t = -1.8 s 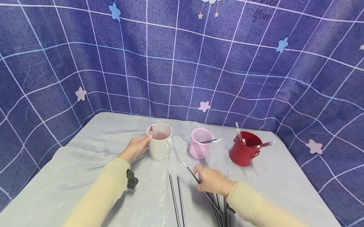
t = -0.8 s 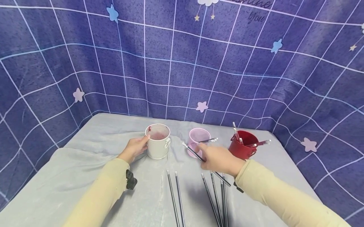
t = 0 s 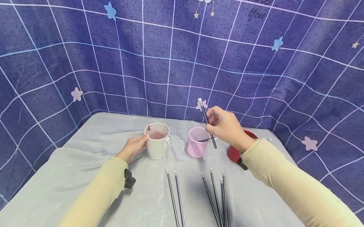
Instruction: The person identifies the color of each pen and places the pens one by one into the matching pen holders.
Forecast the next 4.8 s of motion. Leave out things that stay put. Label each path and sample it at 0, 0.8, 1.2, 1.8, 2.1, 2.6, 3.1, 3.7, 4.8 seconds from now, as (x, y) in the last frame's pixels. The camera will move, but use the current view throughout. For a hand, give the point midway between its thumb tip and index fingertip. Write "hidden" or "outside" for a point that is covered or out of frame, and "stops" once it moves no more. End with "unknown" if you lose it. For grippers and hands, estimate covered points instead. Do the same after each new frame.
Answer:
black pencil with white tip: (208, 123) (205, 119) (201, 118) (200, 127) (205, 132) (205, 139) stops
right hand: (204, 122) (202, 120) (198, 119) (198, 127) (203, 132) (205, 135) (197, 146) (174, 200) (180, 198)

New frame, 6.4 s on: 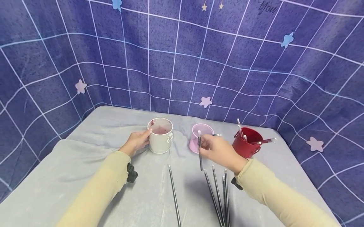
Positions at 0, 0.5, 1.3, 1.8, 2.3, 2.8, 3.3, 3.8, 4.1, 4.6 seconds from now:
black pencil with white tip: (200, 151) (204, 130) (211, 115) (211, 119) (210, 129) (209, 136) (210, 136) hidden hidden hidden
right hand: (197, 149) (201, 128) (208, 114) (208, 119) (209, 128) (212, 130) (215, 142) (192, 174) (185, 187) (190, 189)

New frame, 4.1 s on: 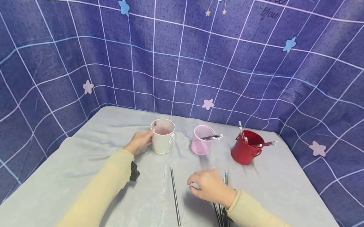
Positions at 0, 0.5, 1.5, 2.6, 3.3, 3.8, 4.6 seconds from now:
black pencil with white tip: (228, 198) (228, 198) (228, 198) (228, 198) (226, 198) (228, 196) (234, 180)
right hand: (186, 186) (190, 188) (227, 189) (228, 190) (225, 187) (225, 185) (229, 169)

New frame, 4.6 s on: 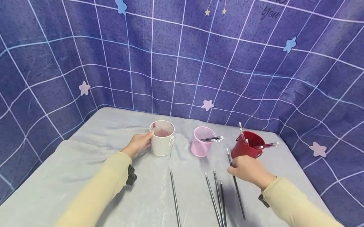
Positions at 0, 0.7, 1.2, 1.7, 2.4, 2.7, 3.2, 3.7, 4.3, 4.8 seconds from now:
black pencil with white tip: (236, 183) (237, 173) (222, 151) (208, 141) (192, 127) (183, 127) (175, 132) (170, 134) (173, 133) (173, 133)
right hand: (230, 172) (232, 160) (221, 150) (208, 140) (191, 127) (182, 126) (173, 132) (168, 135) (166, 135) (171, 137)

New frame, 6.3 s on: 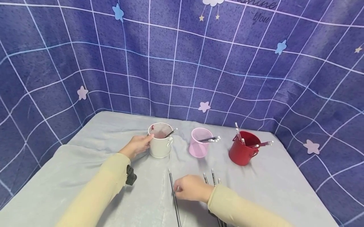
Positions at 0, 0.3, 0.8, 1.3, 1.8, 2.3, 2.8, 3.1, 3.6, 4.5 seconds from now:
black pencil with white tip: (174, 198) (174, 198) (173, 198) (173, 199) (179, 190) (183, 176) (183, 160) (180, 145) (175, 122) (171, 124)
right hand: (173, 194) (176, 202) (170, 199) (172, 199) (177, 193) (181, 179) (181, 164) (176, 147) (171, 126) (163, 130)

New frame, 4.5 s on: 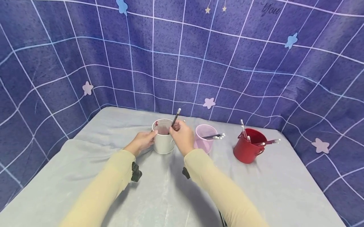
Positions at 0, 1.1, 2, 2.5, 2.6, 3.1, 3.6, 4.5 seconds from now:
black pencil with white tip: (175, 120) (173, 130) stops
black pencil with white tip: (232, 211) (232, 211) (232, 211) (232, 211) (231, 200) (232, 202) (226, 198) (231, 188)
right hand: (167, 126) (181, 139) (211, 187) (223, 198) (226, 198) (226, 196) (223, 195) (228, 181)

